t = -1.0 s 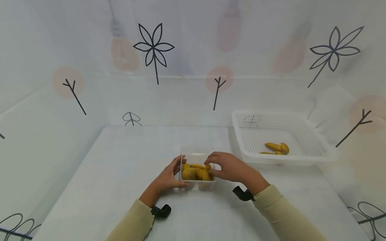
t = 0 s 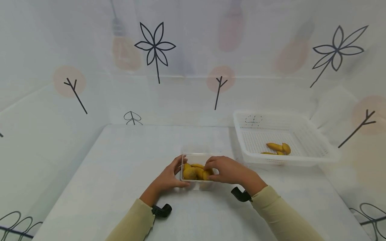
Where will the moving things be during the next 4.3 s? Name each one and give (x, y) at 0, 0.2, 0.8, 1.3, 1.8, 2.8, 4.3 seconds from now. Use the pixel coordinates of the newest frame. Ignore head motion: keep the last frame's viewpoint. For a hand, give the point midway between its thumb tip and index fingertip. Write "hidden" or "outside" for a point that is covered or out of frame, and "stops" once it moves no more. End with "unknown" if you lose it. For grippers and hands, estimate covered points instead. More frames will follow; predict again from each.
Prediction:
yellow toy mushroom: (204, 173) (204, 174) (203, 170) (202, 168) (201, 168) (204, 164) (226, 144)
right hand: (212, 177) (212, 176) (210, 174) (211, 170) (208, 172) (212, 162) (237, 146)

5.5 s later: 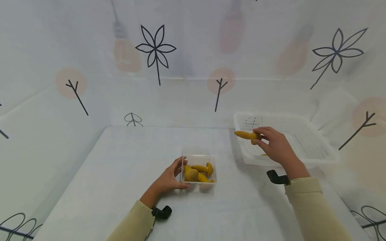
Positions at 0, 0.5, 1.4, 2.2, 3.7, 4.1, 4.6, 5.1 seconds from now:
yellow toy mushroom: (248, 135) (255, 134) (263, 138) (265, 147) stops
right hand: (259, 138) (266, 137) (273, 140) (277, 141) (254, 144) (242, 147) (228, 154) (216, 161)

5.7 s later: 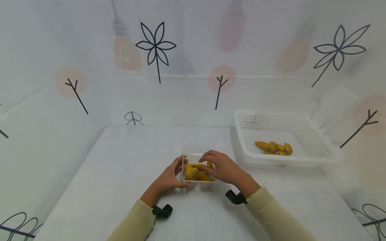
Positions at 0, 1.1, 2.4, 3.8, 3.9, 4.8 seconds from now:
yellow toy mushroom: (191, 172) (190, 171) (193, 169) (202, 163) (203, 162) (217, 153)
right hand: (207, 167) (195, 173) (194, 176) (208, 167) (209, 166) (225, 157)

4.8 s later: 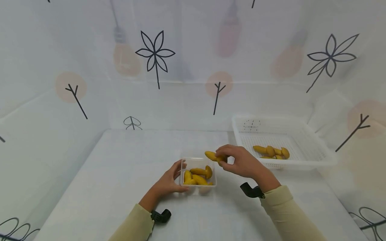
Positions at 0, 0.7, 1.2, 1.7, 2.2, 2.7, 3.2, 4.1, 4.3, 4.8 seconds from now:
yellow toy mushroom: (215, 157) (230, 147) (240, 142) (249, 139) (257, 138) (260, 141) (256, 154) stops
right hand: (223, 161) (237, 152) (247, 147) (255, 144) (263, 143) (266, 144) (264, 145) (251, 147) (246, 148) (234, 154)

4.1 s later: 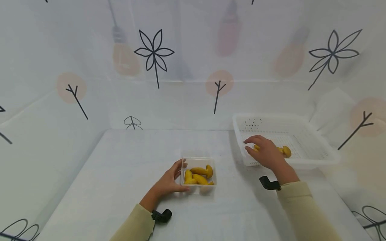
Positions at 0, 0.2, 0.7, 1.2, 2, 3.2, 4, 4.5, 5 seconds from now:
right hand: (251, 146) (246, 148) (235, 154) (222, 160) (210, 168) (210, 177) stops

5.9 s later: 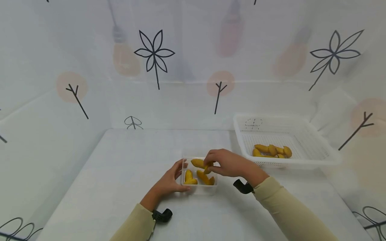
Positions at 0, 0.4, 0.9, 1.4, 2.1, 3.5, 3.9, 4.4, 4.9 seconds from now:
yellow toy mushroom: (202, 165) (206, 160) (217, 147) (229, 134) (249, 124) (258, 136) (258, 136) (258, 136) hidden
right hand: (211, 171) (216, 166) (228, 153) (242, 139) (260, 128) (276, 132) (271, 135) (258, 138) (245, 142)

